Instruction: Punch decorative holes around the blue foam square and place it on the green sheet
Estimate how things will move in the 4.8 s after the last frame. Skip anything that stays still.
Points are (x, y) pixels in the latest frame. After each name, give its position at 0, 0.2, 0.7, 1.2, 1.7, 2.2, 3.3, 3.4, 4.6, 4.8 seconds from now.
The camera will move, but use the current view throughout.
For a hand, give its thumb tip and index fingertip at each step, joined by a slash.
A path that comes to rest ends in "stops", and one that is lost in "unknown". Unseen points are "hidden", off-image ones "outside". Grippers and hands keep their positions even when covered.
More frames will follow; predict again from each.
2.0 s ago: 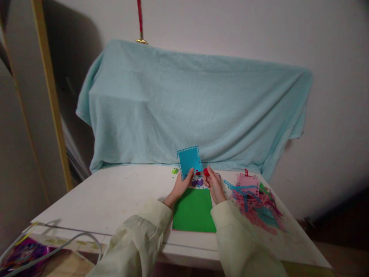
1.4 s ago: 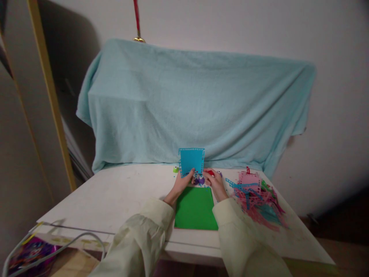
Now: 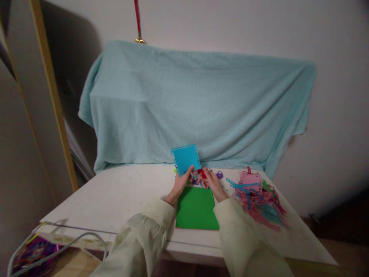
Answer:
blue foam square: (186, 158) (185, 159) (190, 160) (191, 161) (178, 157) (176, 156) (185, 159) (185, 159) (191, 162) (191, 162)
red craft punch: (204, 174) (200, 174) (201, 172) (200, 173) (208, 177) (207, 180) (207, 182) (207, 182) hidden hidden
purple craft punch: hidden hidden hidden hidden hidden hidden (209, 168) (207, 169) (200, 173) (201, 173)
left hand: (193, 166)/(195, 174) (193, 166)/(193, 175) (196, 169)/(193, 177) (195, 169)/(194, 174) (187, 164)/(188, 173) (185, 164)/(187, 172) (192, 167)/(194, 177) stops
right hand: (205, 170)/(201, 176) (202, 172)/(200, 177) (200, 174)/(197, 174) (198, 176)/(197, 173) (204, 178)/(207, 175) (205, 184)/(205, 177) (207, 170)/(209, 165) (205, 172)/(207, 165) (198, 179)/(201, 169) (198, 178)/(201, 169)

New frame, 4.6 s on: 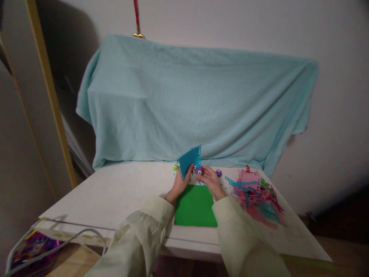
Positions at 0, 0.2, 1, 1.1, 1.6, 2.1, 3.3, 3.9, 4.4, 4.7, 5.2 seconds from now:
blue foam square: (190, 160) (190, 160) (193, 161) (192, 161) (194, 161) (196, 162) (195, 162) (187, 157) (187, 157) (182, 158) (189, 192)
purple craft punch: (199, 171) (199, 171) (201, 172) (201, 172) (201, 173) (200, 174) (202, 174) (200, 171) (207, 172) (209, 171) (216, 190)
left hand: (193, 167)/(192, 173) (192, 167)/(193, 173) (195, 169)/(195, 176) (196, 169)/(196, 176) (196, 170)/(196, 179) (197, 170)/(197, 178) (197, 171)/(196, 182) (193, 166)/(192, 177) (193, 166)/(195, 174) (191, 165)/(195, 174) (197, 200)/(198, 208)
right hand: (197, 176)/(200, 168) (197, 176)/(200, 167) (202, 170)/(200, 169) (202, 170)/(200, 169) (201, 171)/(200, 170) (201, 173)/(199, 172) (201, 172)/(201, 172) (202, 171)/(199, 170) (208, 167)/(206, 170) (207, 171)/(209, 171) (213, 189)/(212, 187)

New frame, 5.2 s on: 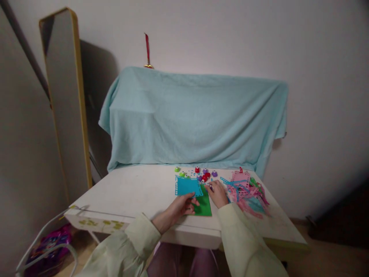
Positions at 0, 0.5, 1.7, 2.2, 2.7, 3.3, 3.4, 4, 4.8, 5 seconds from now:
blue foam square: (188, 187) (190, 196) (192, 196) stops
left hand: (195, 193)/(195, 200) (195, 195)/(195, 208) (189, 206)/(188, 207) (190, 208)/(193, 204) (188, 208)/(191, 207) (181, 210)/(188, 202) (181, 210)/(188, 202) (187, 207)/(188, 202) (188, 207)/(191, 203) (187, 208)/(193, 208)
right hand: (208, 186)/(208, 184) (203, 204)/(199, 205) (196, 205)/(199, 206) (197, 206)/(199, 205) (197, 206)/(199, 205) (197, 206)/(199, 205) (197, 206)/(199, 205) (193, 207)/(199, 205) (201, 210)/(207, 204) (202, 210)/(207, 204)

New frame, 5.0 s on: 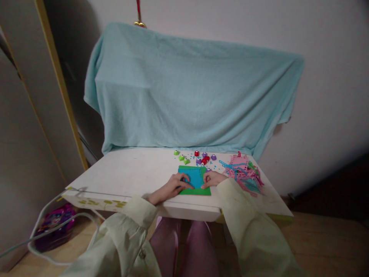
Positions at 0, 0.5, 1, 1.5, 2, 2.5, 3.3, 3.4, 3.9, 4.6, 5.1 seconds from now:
left hand: (187, 188)/(193, 188) (186, 188)/(195, 189) (185, 198)/(194, 189) (184, 197)/(192, 188) (184, 197)/(192, 188) (178, 198)/(183, 190) (177, 198)/(182, 189) (178, 196)/(182, 187) (178, 183)/(181, 181) (180, 186)/(181, 182) (180, 186)/(181, 182)
right hand: (202, 189)/(206, 184) (202, 180)/(199, 180) (197, 193)/(190, 187) (198, 194)/(191, 189) (206, 193)/(199, 190) (205, 192)/(199, 190) (208, 185)/(204, 185) (205, 181)/(202, 180) (185, 187)/(184, 181) (196, 188)/(190, 184) (204, 187)/(192, 185)

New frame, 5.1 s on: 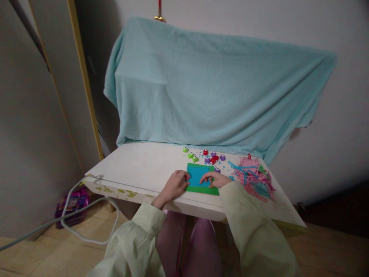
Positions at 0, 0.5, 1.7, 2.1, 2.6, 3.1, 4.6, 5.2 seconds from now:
left hand: (188, 184)/(190, 180) (186, 180)/(190, 180) (186, 184)/(188, 180) (187, 184)/(188, 181) (185, 185)/(188, 180) (185, 185)/(188, 180) (190, 185)/(194, 177) (192, 187)/(199, 181)
right hand: (212, 186)/(201, 183) (206, 182)/(201, 179) (187, 187)/(188, 186) (188, 186)/(188, 186) (189, 186)/(189, 185) (190, 188)/(189, 185) (197, 186)/(195, 186) (201, 191)/(198, 187)

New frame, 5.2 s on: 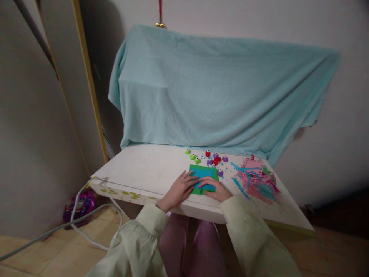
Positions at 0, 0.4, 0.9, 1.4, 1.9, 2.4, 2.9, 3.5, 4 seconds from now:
blue perforated strip: hidden hidden hidden hidden hidden (209, 201) (207, 192) (216, 206) (216, 196)
left hand: (194, 189)/(201, 183) (196, 199)/(202, 189) (198, 198)/(205, 190) (201, 199)/(206, 189) (200, 198)/(206, 189) (202, 197)/(207, 191) (203, 197)/(208, 189) (205, 199)/(213, 190) (205, 199)/(212, 189)
right hand: (204, 193)/(200, 189) (204, 189)/(202, 188) (206, 191)/(206, 192) (209, 190)/(207, 186) (207, 189)/(207, 189) (212, 194)/(210, 189) (211, 190)/(209, 190) (216, 192)/(213, 190) (222, 195)/(222, 195)

